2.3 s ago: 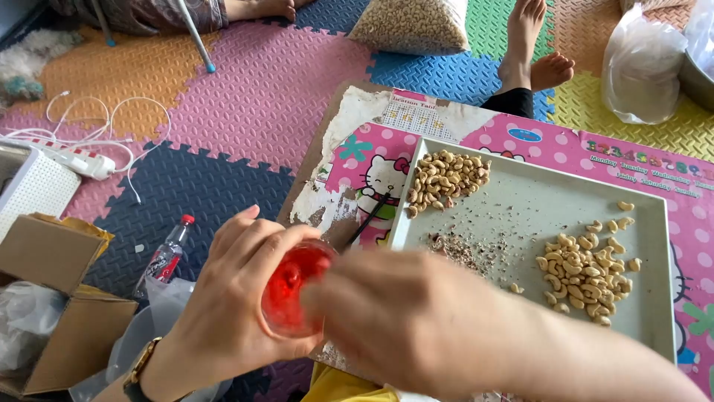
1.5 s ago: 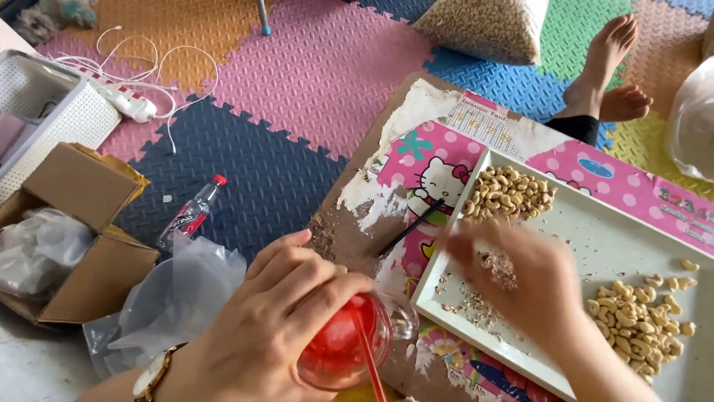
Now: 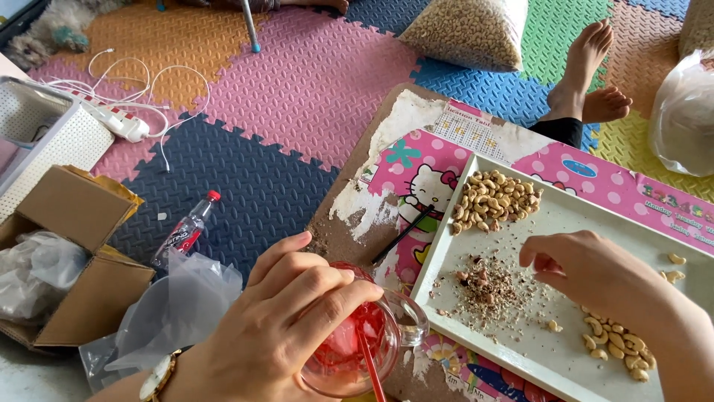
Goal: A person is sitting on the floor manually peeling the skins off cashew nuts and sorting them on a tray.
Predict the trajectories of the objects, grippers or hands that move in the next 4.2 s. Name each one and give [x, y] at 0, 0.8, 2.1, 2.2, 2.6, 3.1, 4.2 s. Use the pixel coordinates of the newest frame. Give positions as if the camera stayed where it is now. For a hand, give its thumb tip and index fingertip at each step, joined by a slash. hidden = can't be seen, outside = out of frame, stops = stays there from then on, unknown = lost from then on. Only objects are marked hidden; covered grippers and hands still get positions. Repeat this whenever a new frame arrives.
glass mug of red drink with straw: [351, 338] [381, 340] [421, 352] [418, 351] [404, 345] [391, 342] [245, 221]
left hand: [365, 356]/[377, 289] [379, 339]/[396, 298] [395, 336]/[413, 301] [389, 333]/[410, 301] [383, 333]/[404, 299] [384, 338]/[402, 305] [285, 248]/[260, 176]
right hand: [539, 277]/[528, 270] [356, 189]/[354, 180] [531, 270]/[514, 248] [515, 253]/[502, 235] [480, 234]/[479, 223] [483, 236]/[489, 230] [523, 250]/[514, 224]

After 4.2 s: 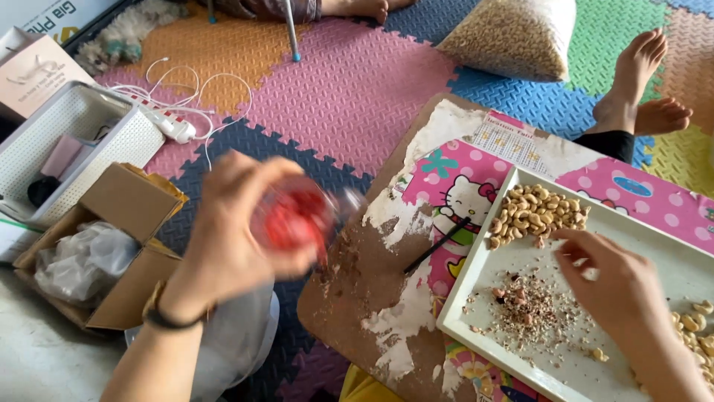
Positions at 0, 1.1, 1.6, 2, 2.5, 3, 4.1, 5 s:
glass mug of red drink with straw: [296, 218] [280, 232] [310, 261] stops
thin black peeling knife: [437, 245] [437, 245] [437, 245] [437, 245] [465, 221] [487, 220] [466, 308] [453, 295]
cashew nut: hidden [647, 283] [668, 296] [642, 293] [626, 316] [612, 309] [595, 316] [584, 311]
left hand: [322, 246]/[302, 175] [266, 222]/[238, 212] unknown
right hand: [563, 261]/[554, 234] [655, 302]/[655, 276] [664, 312]/[666, 277] [644, 312]/[643, 279] [630, 337]/[618, 297] [622, 326]/[608, 291] [604, 334]/[594, 305] [599, 319]/[581, 309]

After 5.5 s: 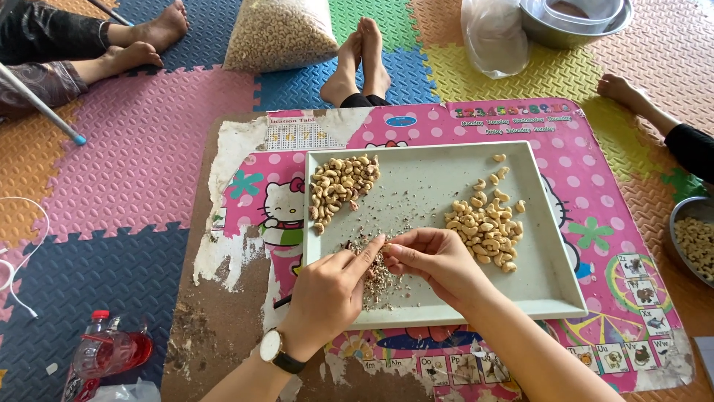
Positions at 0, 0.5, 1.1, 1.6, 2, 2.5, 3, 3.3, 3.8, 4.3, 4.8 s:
thin black peeling knife: [286, 300] [291, 307] [283, 312] [287, 308] [285, 315] [284, 315] [283, 315] [284, 318] [340, 274] [283, 315] [340, 268]
left hand: [357, 270]/[381, 231] [357, 265]/[376, 233] [355, 259]/[364, 227] [361, 269]/[373, 225] [361, 272]/[379, 237] [357, 265]/[371, 234] [360, 271]/[376, 237] [360, 273]/[376, 240] [360, 264]/[373, 235] [360, 270]/[374, 233] [367, 258]/[371, 254]
right hand: [397, 250]/[390, 247] [386, 256]/[387, 249] [393, 252]/[389, 238] [390, 258]/[387, 243] [392, 252]/[387, 243] [387, 257]/[383, 242] [392, 252]/[387, 239] [393, 250]/[387, 240] [388, 259]/[384, 245] [389, 262]/[386, 245] [384, 275]/[380, 251]

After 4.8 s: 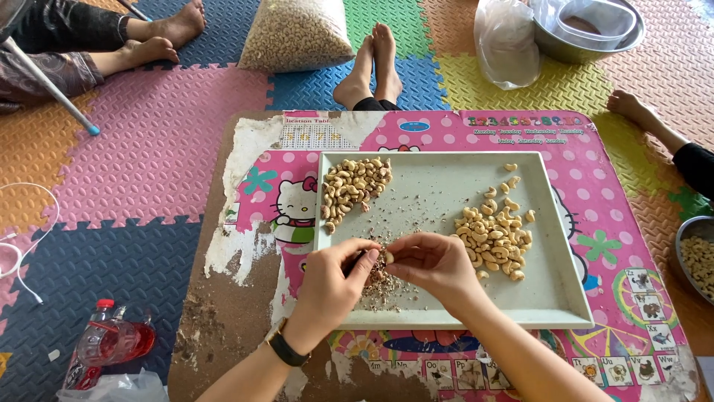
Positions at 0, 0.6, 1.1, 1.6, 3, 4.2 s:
thin black peeling knife: [351, 264] [354, 262] [353, 264] [375, 258] [288, 306] [288, 306]
left hand: [378, 256]/[382, 252] [378, 269]/[377, 267] [371, 266]/[364, 269] [375, 270]/[387, 239] [363, 276]/[391, 240] [371, 276]/[394, 244]

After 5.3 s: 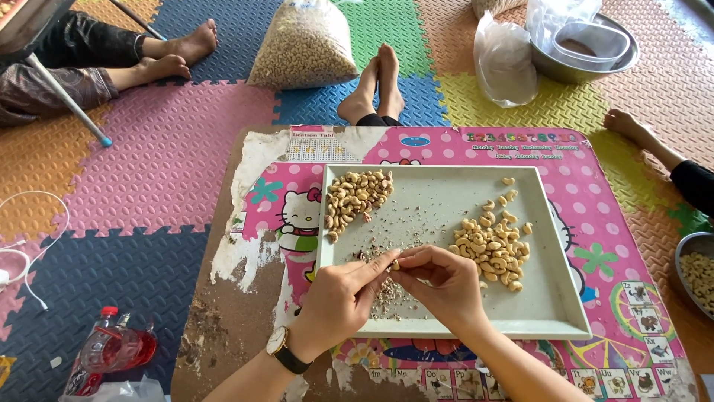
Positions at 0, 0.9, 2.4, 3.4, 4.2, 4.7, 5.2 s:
thin black peeling knife: [298, 312] [295, 309] [297, 310] [285, 304] [274, 308] [313, 251] [317, 251]
left hand: [377, 282]/[398, 249] [370, 283]/[397, 248] [379, 278]/[394, 248] [372, 266]/[356, 278] [349, 252]/[352, 230] [332, 244]/[330, 240] [337, 245]/[336, 242]
right hand: [398, 281]/[402, 270] [397, 282]/[399, 269] [404, 271]/[397, 263] [394, 279]/[390, 268] [426, 230]/[428, 222] [359, 214]/[357, 214] [355, 214]/[352, 210]

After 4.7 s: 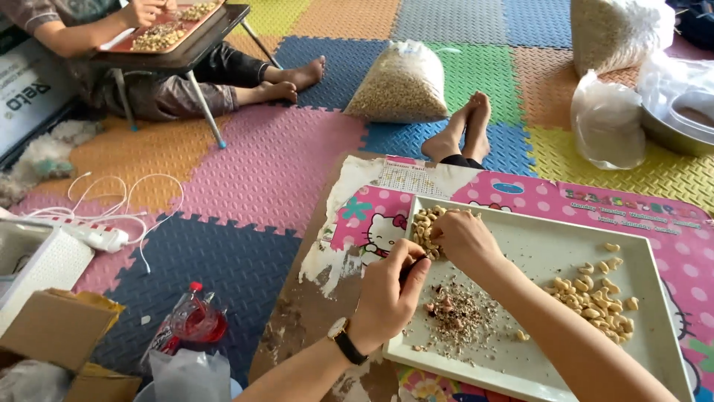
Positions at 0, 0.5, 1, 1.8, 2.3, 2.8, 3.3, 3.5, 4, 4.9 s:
thin black peeling knife: [408, 268] [411, 269] [440, 283] [406, 292] [454, 306] [406, 295] [445, 297] [434, 287] [405, 267] [423, 279]
cashew nut: hidden hidden [497, 275] [482, 291] [486, 292] [486, 285] [601, 290] hidden hidden hidden
left hand: [428, 265]/[426, 261] [432, 267]/[430, 264] [469, 281]/[468, 283] [474, 304]/[498, 273] [477, 304]/[503, 274] [477, 305]/[495, 271] [469, 296]/[487, 263] [460, 281]/[473, 251] [431, 258]/[444, 239] [451, 276]/[466, 248]
right hand: [441, 242]/[438, 242] [439, 241]/[436, 237] [512, 286]/[497, 261] [495, 302]/[485, 275] [502, 296]/[484, 278] [490, 304]/[486, 283] [605, 304]/[598, 284] [544, 295]/[538, 270] [467, 252]/[448, 235] [472, 257]/[458, 240]

